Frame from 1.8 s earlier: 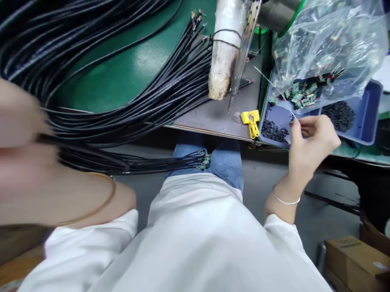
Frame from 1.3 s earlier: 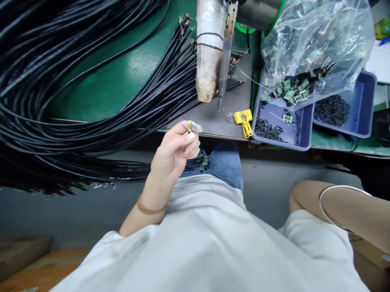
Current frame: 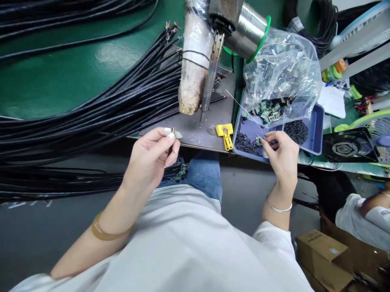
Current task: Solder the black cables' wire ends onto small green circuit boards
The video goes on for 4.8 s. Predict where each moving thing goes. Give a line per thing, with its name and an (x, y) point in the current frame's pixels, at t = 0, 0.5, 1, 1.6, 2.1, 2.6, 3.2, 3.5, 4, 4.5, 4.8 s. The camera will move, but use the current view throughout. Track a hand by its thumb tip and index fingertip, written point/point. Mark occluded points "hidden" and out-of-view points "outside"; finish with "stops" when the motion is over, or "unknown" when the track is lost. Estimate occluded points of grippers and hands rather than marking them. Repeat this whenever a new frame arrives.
black cable with colored wire ends: (172, 132) (198, 153) (190, 152) (196, 148) (192, 148) (199, 150) (193, 144) (194, 134) (192, 129) stops
small green circuit board: (259, 141) (244, 157) (206, 151) (207, 144) (204, 146) (207, 145) (210, 139) (204, 131) (203, 124) stops
left hand: (178, 138)/(174, 138) (210, 158)/(206, 160) (209, 155)/(202, 156) (202, 148)/(200, 152) (208, 151)/(200, 154) (204, 152)/(199, 155) (201, 147)/(196, 149) (203, 137)/(199, 141) (202, 131)/(198, 132) (202, 130)/(198, 129) (199, 131)/(197, 132)
right hand: (264, 141)/(265, 143) (248, 153)/(254, 157) (221, 158)/(222, 159) (217, 153)/(218, 155) (211, 158)/(208, 159) (215, 153)/(217, 153) (215, 148)/(214, 148) (210, 147)/(209, 150) (210, 140)/(209, 143) (208, 138)/(207, 141) (207, 142)/(206, 147)

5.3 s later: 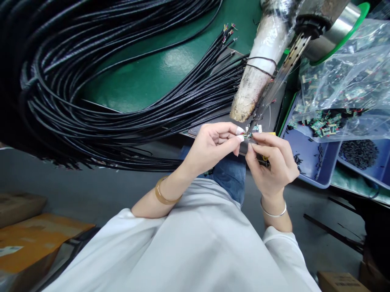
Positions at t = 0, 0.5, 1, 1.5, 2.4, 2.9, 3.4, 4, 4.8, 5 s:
black cable with colored wire ends: (238, 135) (235, 135) (236, 135) (231, 154) (232, 163) (242, 157) (235, 164) (225, 166) (225, 164) (235, 159)
small green circuit board: (253, 132) (250, 134) (250, 133) (256, 150) (251, 160) (249, 160) (245, 160) (246, 162) (247, 158) (248, 161)
left hand: (248, 140)/(244, 140) (245, 140)/(241, 142) (244, 139)/(242, 141) (251, 157)/(247, 156) (246, 169)/(241, 169) (242, 170)/(243, 173) (246, 172)/(239, 168) (240, 171)/(238, 171) (243, 168)/(239, 165) (242, 164)/(238, 167)
right hand: (251, 147)/(249, 151) (250, 148)/(251, 152) (248, 147)/(248, 150) (261, 146)/(265, 150) (250, 168)/(245, 163) (251, 169)/(246, 172) (247, 163)/(246, 166) (257, 166)/(256, 158) (248, 168)/(250, 170) (267, 165)/(270, 156)

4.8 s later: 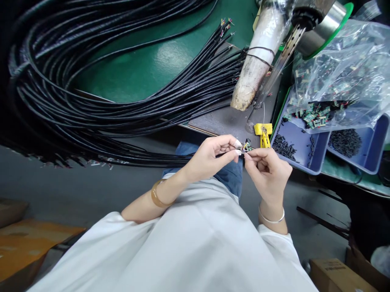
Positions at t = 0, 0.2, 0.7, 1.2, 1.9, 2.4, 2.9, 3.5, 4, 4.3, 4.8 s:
black cable with colored wire ends: (227, 152) (236, 147) (235, 146) (234, 137) (239, 124) (240, 118) (240, 117) (240, 116) (237, 130) (239, 135) (240, 126)
small green circuit board: (247, 147) (249, 149) (248, 149) (247, 136) (250, 127) (252, 124) (253, 122) (253, 123) (251, 132) (251, 133) (252, 125)
left hand: (244, 155)/(240, 153) (243, 151)/(239, 155) (245, 151)/(238, 154) (244, 141)/(241, 143) (244, 133)/(239, 133) (247, 126)/(241, 129) (246, 126)/(238, 130) (244, 127)/(238, 131) (244, 132)/(238, 144) (241, 139)/(238, 150) (242, 130)/(239, 139)
right hand: (248, 156)/(249, 158) (266, 152)/(269, 144) (279, 155)/(275, 144) (250, 145)/(253, 147) (255, 138)/(256, 139) (256, 134)/(257, 137) (257, 133)/(258, 137) (257, 134)/(258, 136) (256, 139)/(258, 141) (256, 140)/(257, 143) (256, 133)/(258, 136)

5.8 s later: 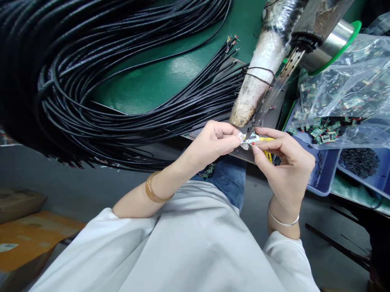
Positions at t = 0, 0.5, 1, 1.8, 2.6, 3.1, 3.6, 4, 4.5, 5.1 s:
black cable with colored wire ends: (238, 136) (236, 137) (236, 136) (220, 161) (217, 165) (219, 161) (223, 155) (228, 147) (229, 142) (227, 163)
small green circuit board: (252, 139) (250, 139) (250, 138) (244, 157) (239, 168) (240, 161) (242, 152) (247, 145) (249, 141) (248, 165)
left hand: (243, 142)/(241, 149) (242, 143)/(239, 150) (242, 143)/(240, 149) (236, 163)/(232, 161) (234, 174)/(228, 168) (235, 165)/(230, 165) (235, 154)/(232, 159) (240, 147)/(238, 151) (243, 142)/(241, 147) (240, 167)/(238, 174)
right hand: (255, 148)/(255, 150) (254, 149)/(254, 152) (253, 148)/(253, 151) (261, 163)/(259, 156) (244, 165)/(238, 165) (270, 164)/(276, 152) (246, 161)/(245, 163) (250, 155)/(249, 158) (252, 149)/(251, 153) (294, 182)/(287, 185)

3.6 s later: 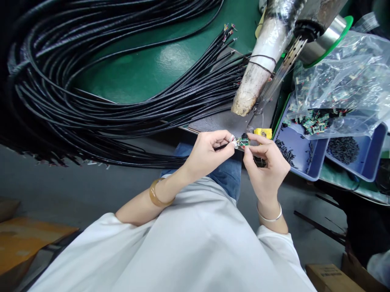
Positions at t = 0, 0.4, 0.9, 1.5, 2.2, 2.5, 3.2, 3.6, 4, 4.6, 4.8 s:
black cable with colored wire ends: (224, 145) (230, 137) (231, 132) (229, 152) (203, 137) (198, 134) (227, 141) (230, 135) (231, 133) (233, 135) (229, 140)
small green circuit board: (243, 142) (248, 134) (251, 130) (249, 154) (220, 137) (215, 134) (250, 139) (250, 134) (254, 131) (252, 135) (247, 140)
yellow plastic clip: (263, 135) (263, 135) (263, 135) (263, 135) (252, 133) (252, 133) (258, 130) stops
left hand: (236, 144)/(233, 149) (242, 137)/(239, 140) (245, 131)/(242, 137) (241, 156)/(239, 163) (209, 143)/(206, 142) (203, 139)/(199, 138) (246, 142)/(246, 143) (245, 134)/(241, 137) (247, 132)/(243, 135) (246, 138)/(240, 135) (246, 141)/(241, 136)
right hand: (247, 150)/(246, 152) (251, 145)/(250, 147) (253, 138)/(252, 141) (294, 165)/(288, 168) (247, 145)/(260, 155) (250, 145)/(261, 154) (254, 145)/(253, 148) (252, 142)/(252, 146) (254, 140)/(252, 144) (253, 145)/(253, 147) (252, 146)/(253, 150)

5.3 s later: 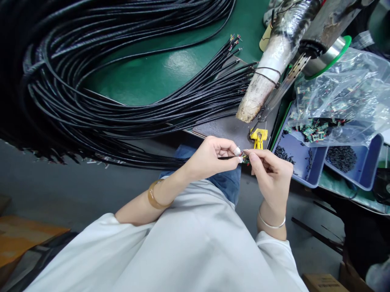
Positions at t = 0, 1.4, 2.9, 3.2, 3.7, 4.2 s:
black cable with colored wire ends: (227, 157) (230, 142) (228, 143) (230, 142) (231, 139) (229, 144)
small green circuit board: (246, 159) (249, 142) (251, 144) (252, 141) (252, 141) (252, 145)
left hand: (243, 163)/(239, 161) (244, 142)/(242, 146) (243, 144)/(243, 148) (244, 141)/(244, 149) (246, 139)/(245, 147) (245, 143)/(244, 150)
right hand: (249, 156)/(242, 155) (253, 152)/(255, 153) (256, 150)/(257, 154) (254, 147)/(254, 149) (258, 145)/(259, 147) (261, 155)/(263, 153)

